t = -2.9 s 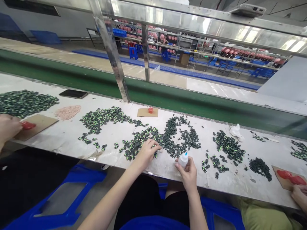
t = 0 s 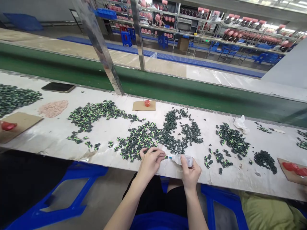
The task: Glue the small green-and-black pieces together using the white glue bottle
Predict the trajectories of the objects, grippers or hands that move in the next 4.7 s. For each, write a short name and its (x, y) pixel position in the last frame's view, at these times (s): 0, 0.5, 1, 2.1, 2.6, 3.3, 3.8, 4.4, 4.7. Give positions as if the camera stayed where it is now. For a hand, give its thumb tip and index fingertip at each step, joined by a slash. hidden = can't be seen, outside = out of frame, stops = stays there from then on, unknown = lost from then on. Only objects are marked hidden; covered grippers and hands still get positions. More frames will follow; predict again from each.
white glue bottle with blue tip: (182, 160) (182, 160) (202, 153) (194, 147) (194, 147) (194, 147) (194, 147) (193, 148) (196, 151)
small green-and-black piece: (166, 157) (166, 157) (165, 157) (166, 158) (169, 159) (171, 164) (184, 165) hidden hidden
small black piece: hidden hidden hidden (173, 157) (171, 159) (172, 164) (185, 165) hidden hidden
left hand: (162, 155)/(166, 156) (161, 155)/(165, 156) (160, 154)/(165, 153) (164, 157)/(168, 156) (164, 156)/(169, 158) (168, 165)/(170, 165) (167, 166)/(167, 160) (157, 152)/(156, 153) (155, 153)/(156, 155)
right hand: (182, 156)/(183, 166) (181, 156)/(183, 166) (196, 153)/(204, 151) (174, 157)/(173, 157) (171, 160)/(169, 159) (171, 165)/(174, 156) (186, 165)/(185, 163) (186, 150)/(194, 143) (190, 150)/(196, 148)

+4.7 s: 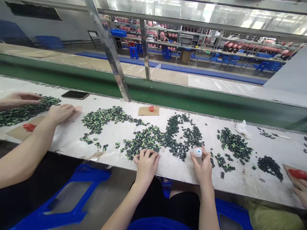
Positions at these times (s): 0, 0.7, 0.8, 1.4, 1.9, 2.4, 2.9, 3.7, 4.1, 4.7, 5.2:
white glue bottle with blue tip: (197, 153) (192, 161) (188, 161) (184, 161) (184, 160) (184, 161) (196, 156) (198, 154) stops
small black piece: hidden hidden hidden hidden hidden hidden hidden (183, 159) (181, 158) (173, 161) (173, 163)
left hand: (158, 156)/(158, 157) (165, 160)/(167, 161) (165, 160)/(168, 161) (165, 161)/(167, 162) (165, 160)/(167, 162) (165, 160)/(167, 162) (165, 161)/(167, 162) (165, 161)/(167, 161) (165, 161)/(167, 162) (167, 162)/(170, 161) (169, 165)/(173, 164)
right hand: (191, 153)/(197, 152) (192, 157)/(191, 161) (188, 157)/(187, 161) (183, 157)/(183, 162) (184, 157)/(184, 161) (183, 157)/(184, 164) (191, 157)/(201, 158) (185, 159)/(182, 159) (182, 160)/(179, 157) (173, 163)/(172, 162) (173, 166)/(174, 163)

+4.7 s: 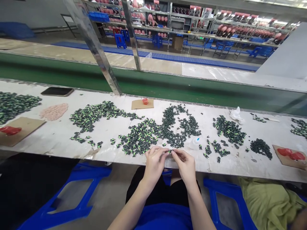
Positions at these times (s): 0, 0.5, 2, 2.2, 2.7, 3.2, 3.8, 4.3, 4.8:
white glue bottle with blue tip: (195, 142) (195, 142) (197, 147) (191, 149) (183, 150) (181, 150) (181, 150) (182, 150) (196, 146)
right hand: (171, 153)/(171, 152) (172, 156)/(173, 153) (190, 148)/(196, 144) (185, 153)/(191, 150) (182, 147)/(182, 152) (181, 146)/(181, 151) (181, 146)/(181, 151) (181, 146)/(182, 152) (193, 148)/(198, 147)

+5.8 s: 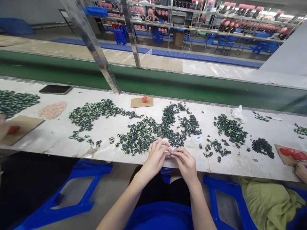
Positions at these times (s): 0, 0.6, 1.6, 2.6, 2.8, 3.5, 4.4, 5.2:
white glue bottle with blue tip: (195, 140) (195, 140) (195, 140) (195, 140) (195, 140) (195, 140) (195, 140) (195, 151)
small green-and-black piece: (166, 153) (166, 153) (169, 154) (172, 160) (173, 159) (172, 159) hidden hidden
small black piece: hidden (173, 150) (171, 154) (173, 160) (173, 158) (173, 159) hidden hidden
left hand: (166, 152)/(171, 153) (164, 154)/(169, 150) (163, 153)/(169, 153) (166, 158)/(173, 159) (170, 159)/(174, 159) (169, 161)/(173, 160) (158, 136)/(158, 137) (169, 153)/(172, 150)
right hand: (175, 155)/(169, 154) (174, 152)/(172, 150) (171, 156)/(169, 156) (172, 162)/(174, 152) (174, 161)/(176, 151) (174, 163)/(173, 153) (195, 149)/(203, 142) (193, 150)/(193, 152)

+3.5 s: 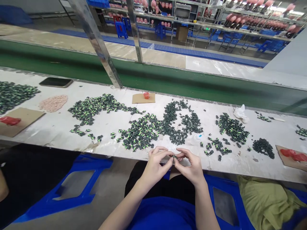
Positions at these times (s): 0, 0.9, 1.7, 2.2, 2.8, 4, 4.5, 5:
white glue bottle with blue tip: (197, 138) (197, 138) (196, 149) (189, 150) (188, 150) (197, 145) (198, 139) (198, 138)
left hand: (170, 158)/(174, 157) (159, 133)/(160, 134) (170, 151)/(173, 148) (169, 149)/(172, 148) (169, 149)/(172, 149) (169, 150)/(172, 147) (160, 134)/(163, 136) (170, 145)/(174, 148)
right hand: (175, 160)/(175, 150) (196, 147)/(204, 141) (195, 148)/(194, 150) (188, 146)/(188, 152) (189, 146)/(189, 153) (196, 147)/(198, 147) (193, 141)/(205, 136) (176, 147)/(176, 147)

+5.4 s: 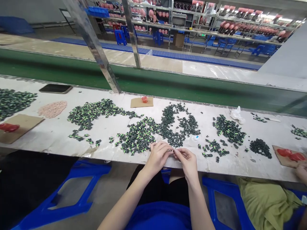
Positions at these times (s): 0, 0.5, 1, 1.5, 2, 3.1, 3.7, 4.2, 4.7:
white glue bottle with blue tip: (195, 139) (195, 139) (195, 139) (195, 139) (195, 139) (195, 139) (194, 144) (199, 153) (184, 150)
small green-and-black piece: (172, 152) (172, 152) (173, 153) (175, 155) (177, 157) (194, 153) hidden hidden hidden
small black piece: (174, 149) (174, 151) (174, 152) (176, 155) (178, 157) (194, 153) hidden hidden hidden
left hand: (169, 150)/(173, 152) (168, 151)/(172, 151) (171, 153)/(173, 152) (173, 156)/(176, 156) (174, 160)/(176, 159) (157, 146)/(161, 145) (152, 139)/(156, 144) (167, 149)/(172, 148) (164, 154)/(167, 152)
right hand: (175, 150)/(175, 152) (175, 152)/(174, 151) (176, 154)/(174, 154) (178, 158)/(177, 157) (177, 160)/(183, 158) (195, 155)/(193, 153) (187, 144)/(194, 144) (200, 152)/(198, 151) (185, 145)/(186, 152)

